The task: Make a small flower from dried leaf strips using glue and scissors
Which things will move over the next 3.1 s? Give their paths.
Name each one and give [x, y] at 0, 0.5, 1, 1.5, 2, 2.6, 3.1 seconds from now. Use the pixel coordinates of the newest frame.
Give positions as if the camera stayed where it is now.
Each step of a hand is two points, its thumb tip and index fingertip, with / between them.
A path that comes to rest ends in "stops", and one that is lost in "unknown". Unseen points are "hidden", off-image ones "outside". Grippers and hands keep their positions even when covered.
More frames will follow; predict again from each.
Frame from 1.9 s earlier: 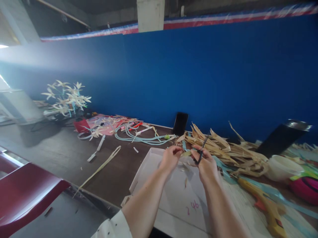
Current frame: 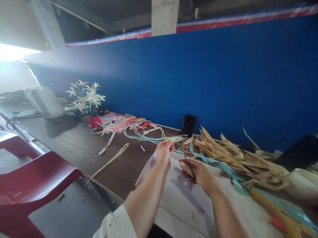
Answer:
black scissors: [189, 166] [192, 164] [193, 162] [196, 161] [206, 155] stops
small dried leaf strip: [173, 139] [186, 144] [186, 144] [186, 143] [190, 153] [192, 155] [195, 156]
left hand: [173, 140]/[171, 142] [184, 145]/[181, 148] [184, 146]/[181, 149] [185, 145]/[182, 147] [190, 149]/[188, 150] [193, 154]/[190, 156] [196, 159]/[192, 161]
right hand: [182, 163]/[180, 161] [184, 161]/[182, 158] [185, 160]/[182, 159] [188, 158]/[187, 160] [196, 154]/[198, 148] [195, 155]/[198, 149] [197, 154]/[200, 148]

